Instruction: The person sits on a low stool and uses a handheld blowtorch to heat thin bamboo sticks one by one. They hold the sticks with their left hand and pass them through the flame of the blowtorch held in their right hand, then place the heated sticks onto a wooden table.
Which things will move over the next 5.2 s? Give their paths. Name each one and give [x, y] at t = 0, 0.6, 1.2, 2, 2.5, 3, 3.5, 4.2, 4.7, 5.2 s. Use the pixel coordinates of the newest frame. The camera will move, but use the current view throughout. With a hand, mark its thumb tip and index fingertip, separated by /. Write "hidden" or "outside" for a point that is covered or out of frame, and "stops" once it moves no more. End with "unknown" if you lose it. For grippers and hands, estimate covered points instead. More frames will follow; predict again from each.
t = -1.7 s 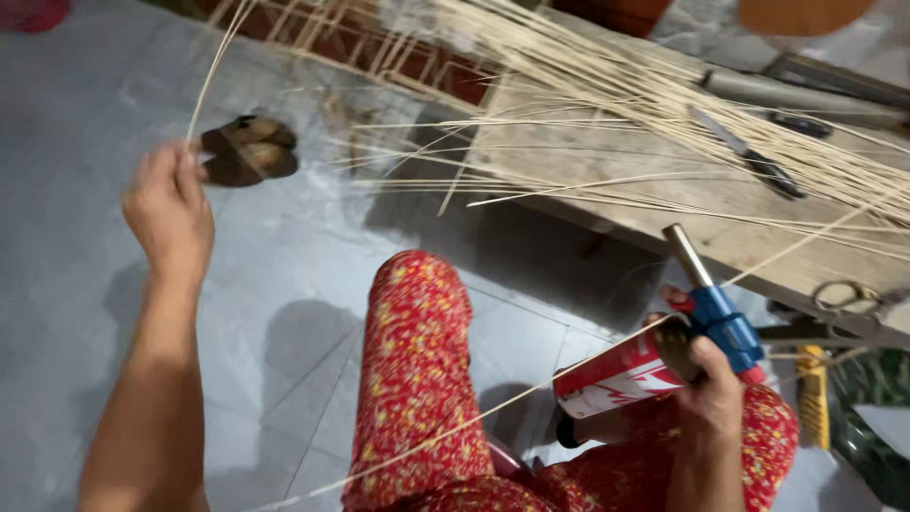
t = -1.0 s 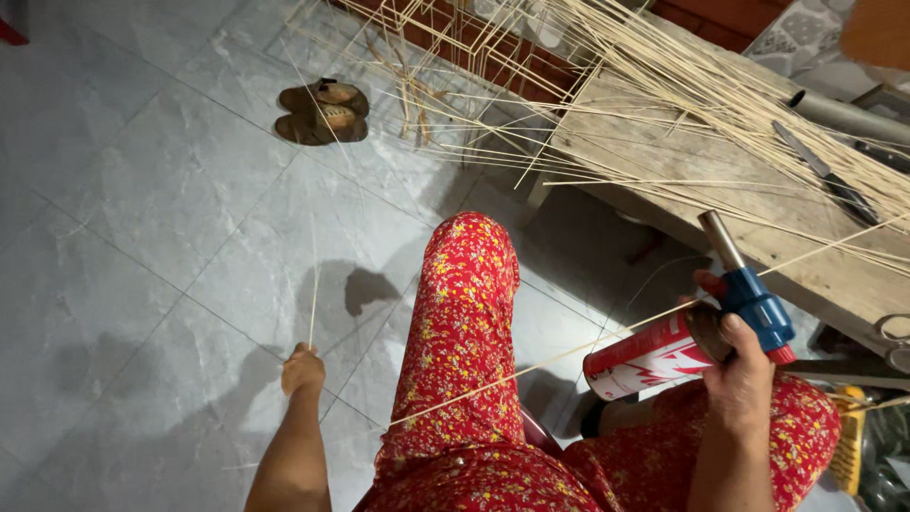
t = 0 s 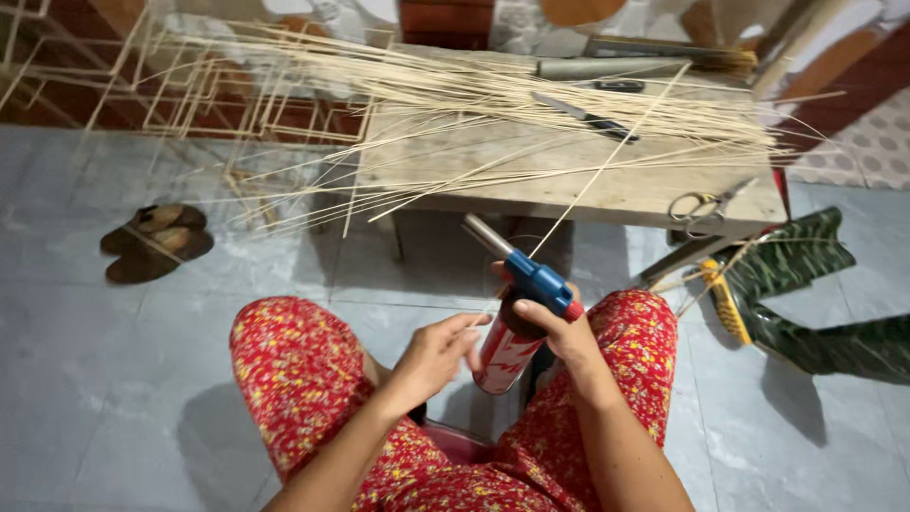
blue blowtorch with red gas canister: [523, 313] [504, 328] [542, 324] [565, 303] [544, 325] [550, 319] [522, 320] [531, 316] [521, 321] [518, 318]
long thin bamboo stick: [563, 216] [528, 250] [438, 257] [457, 268] [445, 258] [447, 261] [485, 287] [497, 290] [496, 285] [491, 285]
left hand: [476, 337]/[484, 316] [442, 344]/[453, 329] [370, 343]/[380, 330] [379, 352]/[388, 339] [373, 346]/[383, 333] [379, 342]/[389, 329] [438, 334]/[446, 326] [401, 304]/[409, 306] [371, 308]/[379, 313] [375, 298]/[381, 300]
right hand: [519, 308]/[508, 271] [495, 330]/[485, 288] [537, 322]/[532, 280] [570, 293]/[569, 256] [540, 326]/[528, 289] [550, 316]/[542, 275] [519, 317]/[509, 277] [539, 310]/[525, 270] [525, 311]/[514, 274] [522, 311]/[505, 272]

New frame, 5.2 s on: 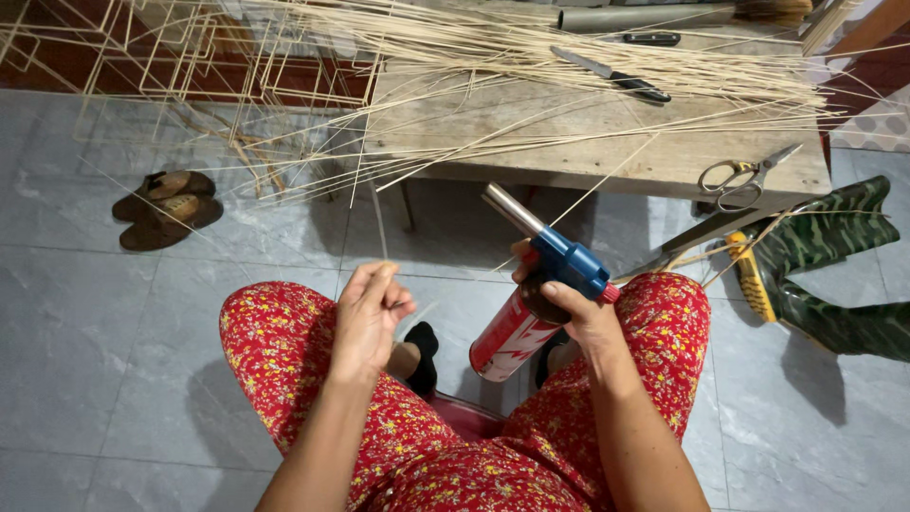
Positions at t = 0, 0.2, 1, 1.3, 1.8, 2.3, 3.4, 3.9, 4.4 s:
blue blowtorch with red gas canister: [540, 294] [535, 298] [546, 298] [554, 297] [551, 304] [526, 308] [524, 297] [531, 299] [538, 307]
long thin bamboo stick: [512, 259] [537, 234] [522, 260] [533, 264] [512, 270] [540, 252] [550, 237] [476, 242] [440, 200]
left hand: [388, 269]/[394, 271] [419, 245]/[427, 246] [418, 243]/[432, 238] [467, 294]/[487, 301] [473, 285]/[478, 289] [473, 272]/[471, 279] [449, 268]/[446, 277] [438, 295]/[445, 289] [394, 289]/[401, 284]
right hand: [545, 288]/[527, 244] [537, 295]/[526, 252] [552, 300]/[540, 246] [562, 300]/[543, 246] [549, 314]/[542, 252] [513, 317]/[505, 271] [522, 297]/[514, 256] [526, 298]/[522, 249] [531, 314]/[521, 268]

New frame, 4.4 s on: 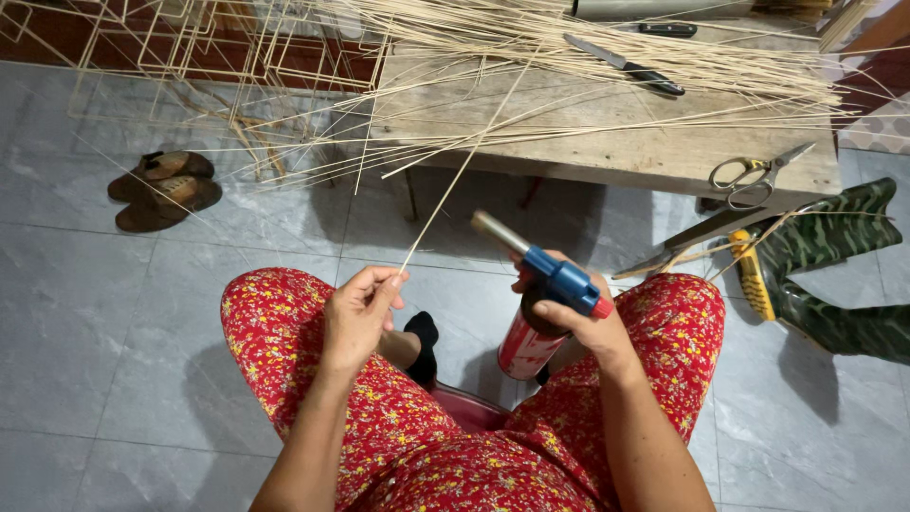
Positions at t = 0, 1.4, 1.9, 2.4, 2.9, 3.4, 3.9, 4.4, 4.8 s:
blue blowtorch with red gas canister: [545, 303] [562, 282] [567, 272] [543, 259] [553, 261] [576, 262] [564, 261] stops
long thin bamboo stick: [448, 192] [486, 212] [496, 207] [513, 213] [517, 211] [531, 218] [535, 212] stops
left hand: [399, 280]/[405, 276] [441, 285]/[441, 257] [524, 317]/[518, 237] [555, 317]/[514, 227] [553, 314]/[527, 229] [581, 312]/[551, 230] [592, 305]/[541, 203] stops
right hand: [538, 309]/[528, 263] [552, 272]/[554, 230] [555, 262]/[557, 219] [593, 284]/[620, 227] [587, 277]/[619, 262] [612, 274]/[639, 287] [594, 287]/[620, 278] [617, 275]/[599, 310] [607, 274]/[595, 303]

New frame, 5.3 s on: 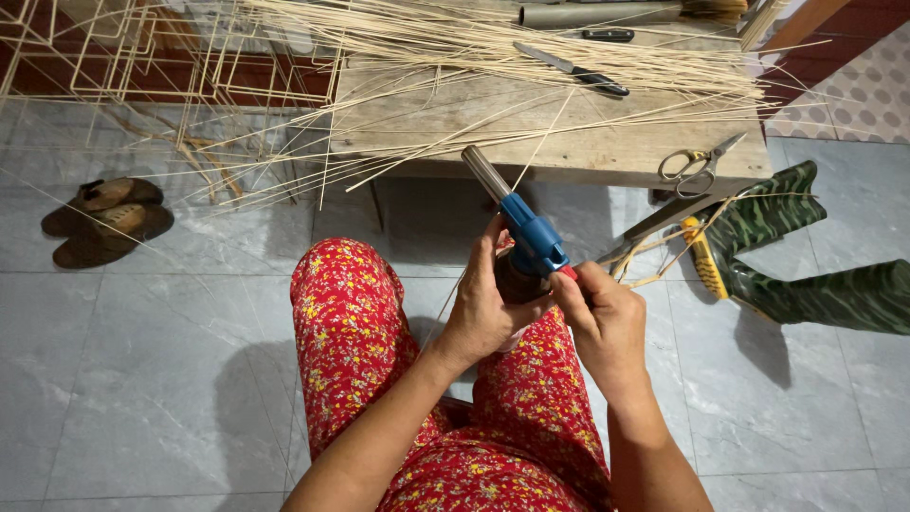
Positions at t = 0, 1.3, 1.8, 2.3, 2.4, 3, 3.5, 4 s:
long thin bamboo stick: [493, 223] [483, 222] [489, 220] [489, 219] [488, 220] [474, 223] stops
left hand: [553, 299]/[501, 212] [546, 284]/[502, 220] [550, 287]/[501, 216] [538, 281]/[497, 221] stops
right hand: [558, 275]/[565, 292] [546, 288]/[559, 302] [546, 289]/[551, 299] [536, 296]/[546, 306] stops

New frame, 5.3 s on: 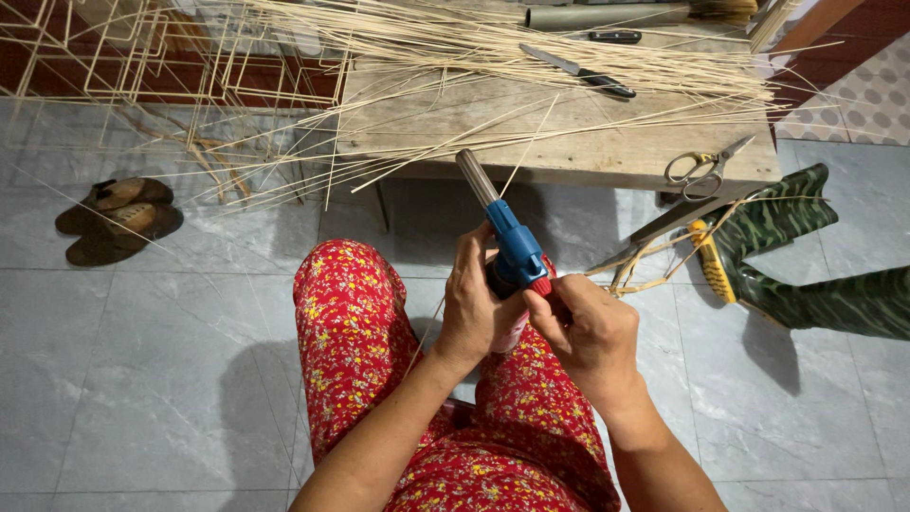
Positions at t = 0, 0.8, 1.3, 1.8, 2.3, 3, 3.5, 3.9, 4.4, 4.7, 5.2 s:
blue blowtorch with red gas canister: [512, 266] [519, 266] [514, 280] [531, 287] [536, 288] [539, 284] [541, 281] [539, 279] [528, 269] [521, 267] [520, 261]
long thin bamboo stick: [483, 222] [482, 222] [480, 227] [458, 222] [456, 224] [456, 223] [457, 221] [457, 223] [455, 225] [456, 226] [467, 227]
left hand: [551, 292]/[490, 215] [553, 295]/[494, 211] [545, 323]/[484, 224] [541, 341]/[520, 250] [540, 346]/[523, 245] [542, 341]/[527, 242] [546, 340]/[528, 235] [542, 335]/[527, 239] [541, 324]/[512, 226] [543, 315]/[496, 212] [547, 303]/[494, 211]
right hand: [528, 294]/[555, 300] [538, 297]/[556, 304] [538, 308]/[559, 312] [500, 333]/[509, 242] [497, 317]/[512, 257] [501, 312]/[522, 236] [505, 305]/[525, 230] [502, 302]/[527, 225] [502, 312]/[531, 220] [535, 308]/[574, 278] [545, 279]/[569, 281]

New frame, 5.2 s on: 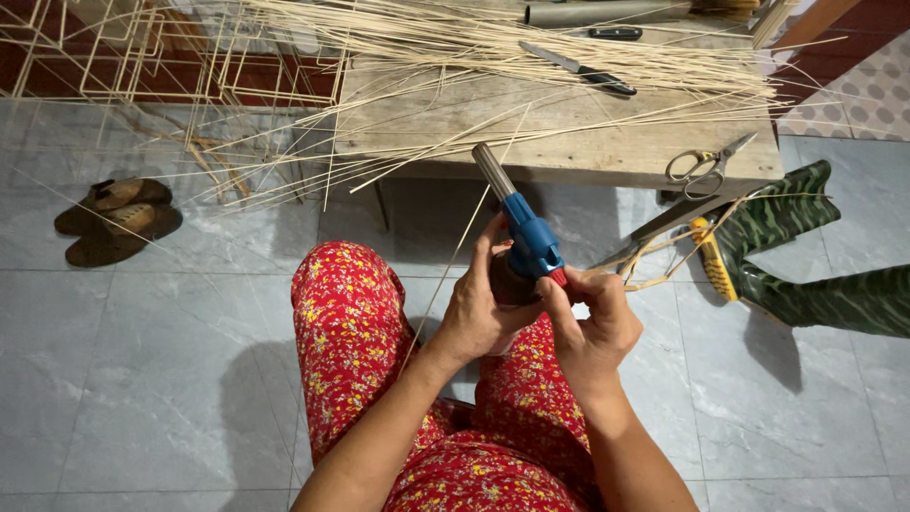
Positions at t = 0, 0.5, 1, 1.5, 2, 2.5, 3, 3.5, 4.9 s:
blue blowtorch with red gas canister: [522, 262] [511, 278] [516, 289] [513, 286] [504, 277] [504, 273] [501, 269] [498, 268] [504, 277]
long thin bamboo stick: [468, 228] [449, 230] stops
left hand: [549, 303]/[495, 211] [529, 332]/[483, 221] [524, 343]/[484, 225] [520, 338]/[484, 219] [517, 329]/[484, 219] [524, 318]/[483, 222] [525, 309]/[479, 220] [527, 307]/[476, 220] [526, 327]/[476, 219]
right hand: [547, 280]/[571, 281] [508, 338]/[527, 239] [482, 311]/[502, 258] [480, 304]/[496, 251] [490, 316]/[523, 238] [531, 298]/[545, 305] [527, 288]/[539, 308] [519, 288]/[538, 297] [498, 328]/[525, 244]

